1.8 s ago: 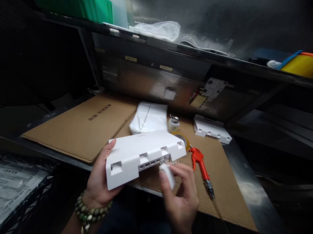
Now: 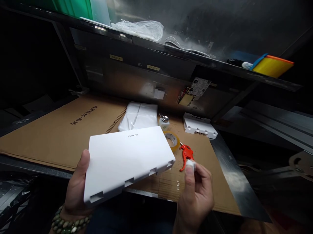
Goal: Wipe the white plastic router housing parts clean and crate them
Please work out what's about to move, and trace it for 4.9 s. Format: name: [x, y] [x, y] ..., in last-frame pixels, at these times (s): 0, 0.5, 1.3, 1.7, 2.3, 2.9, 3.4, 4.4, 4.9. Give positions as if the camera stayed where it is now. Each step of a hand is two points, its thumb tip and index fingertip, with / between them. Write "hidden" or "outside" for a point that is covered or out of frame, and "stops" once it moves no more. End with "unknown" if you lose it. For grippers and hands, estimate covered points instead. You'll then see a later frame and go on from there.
white plastic router housing: [128, 161] [135, 167] [138, 162] [137, 161] [128, 163] [154, 147] [135, 145] [121, 148] [118, 154]
small white wiping cloth: [190, 166] [183, 162] [204, 167] [200, 168] [177, 166] [185, 167] [145, 171] [182, 160] [177, 159]
left hand: [90, 152]/[109, 144] [100, 153]/[116, 148] [125, 166]/[129, 161] [127, 169]/[126, 164] [117, 173]/[124, 168] [91, 131]/[123, 123] [117, 138]/[122, 128] [90, 136]/[106, 130] [83, 140]/[95, 139]
right hand: [188, 167]/[192, 164] [185, 161]/[180, 156] [209, 167]/[205, 163] [200, 172]/[201, 165] [175, 162]/[175, 158] [183, 166]/[187, 160] [146, 174]/[144, 165] [178, 161]/[178, 157] [173, 159]/[172, 156]

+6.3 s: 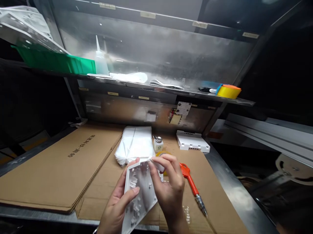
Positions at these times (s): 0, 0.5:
white plastic router housing: [139, 192] [127, 184]
small white wiping cloth: [157, 165] [167, 156]
left hand: [138, 181]/[132, 163] [110, 176]/[112, 163]
right hand: [152, 167]/[151, 163] [164, 154]/[165, 153]

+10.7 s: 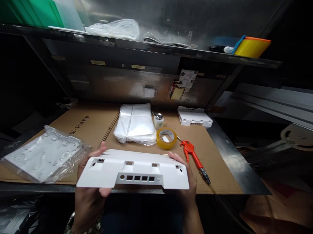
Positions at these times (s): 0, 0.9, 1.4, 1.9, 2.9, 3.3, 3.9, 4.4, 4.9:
white plastic router housing: [133, 171] [138, 168] [129, 169] [132, 171] [110, 161] [123, 149] [116, 147] [117, 147] [121, 149]
small white wiping cloth: [166, 138] hidden hidden hidden [167, 133] [164, 117] [168, 113] [162, 114] [137, 139]
right hand: [172, 171]/[175, 156] [181, 167]/[179, 158] [180, 172]/[171, 164] [177, 170]/[171, 164] [166, 132]/[166, 132] [159, 118]/[164, 113] [163, 111]/[167, 112] [162, 113]/[161, 113] [138, 142]/[135, 137]

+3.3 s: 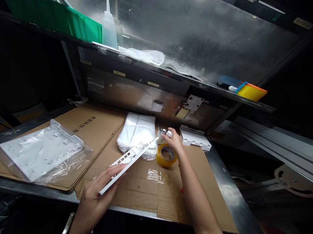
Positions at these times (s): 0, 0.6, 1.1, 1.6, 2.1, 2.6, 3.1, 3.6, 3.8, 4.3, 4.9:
white plastic router housing: [130, 161] [122, 158] [123, 157] [128, 161] [131, 166] [133, 163] [136, 164] [135, 168] [137, 168] [136, 170] [134, 171]
small white wiping cloth: [168, 133] [172, 130] [167, 130] [148, 155] [151, 158] [122, 192] [121, 193] [197, 153] [178, 159] [153, 182] [165, 170]
left hand: [121, 179]/[126, 166] [113, 174]/[119, 163] [117, 171]/[121, 161] [122, 175]/[129, 167] [122, 178]/[131, 172] [124, 178]/[134, 170] [125, 180]/[135, 173] [129, 180]/[129, 173] [131, 182]/[129, 173] [126, 185]/[134, 177] [119, 189]/[135, 183]
right hand: [163, 133]/[168, 129] [168, 127]/[171, 128] [167, 130]/[166, 129] [148, 158]/[145, 152] [150, 161]/[147, 159] [126, 191]/[119, 188] [125, 195]/[117, 193] [197, 157]/[198, 151] [177, 164]/[178, 154] [148, 180]/[148, 173] [165, 170]/[163, 162]

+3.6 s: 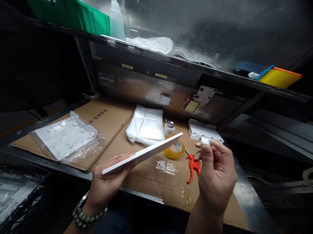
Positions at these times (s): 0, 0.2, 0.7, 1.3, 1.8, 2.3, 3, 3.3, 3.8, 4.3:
white plastic router housing: [142, 154] [143, 155] [142, 156] [141, 157] [147, 147] [140, 145] [127, 143] [123, 147] [128, 155] [133, 165]
small white wiping cloth: [205, 142] [185, 147] [154, 165] [168, 156] [160, 170] [129, 181] [184, 158] [175, 161] [187, 153] [183, 147]
left hand: [136, 165]/[135, 158] [138, 167]/[136, 158] [134, 169]/[140, 161] [127, 171]/[141, 167] [123, 142]/[135, 136] [126, 145]/[117, 132] [98, 148]/[94, 135] [92, 152]/[90, 140] unknown
right hand: [205, 145]/[207, 141] [183, 153]/[184, 143] [153, 165]/[153, 158] [170, 157]/[169, 150] [158, 172]/[155, 167] [125, 182]/[122, 176] [182, 158]/[181, 155] [176, 162]/[173, 158] [189, 153]/[188, 149] [187, 147]/[184, 145]

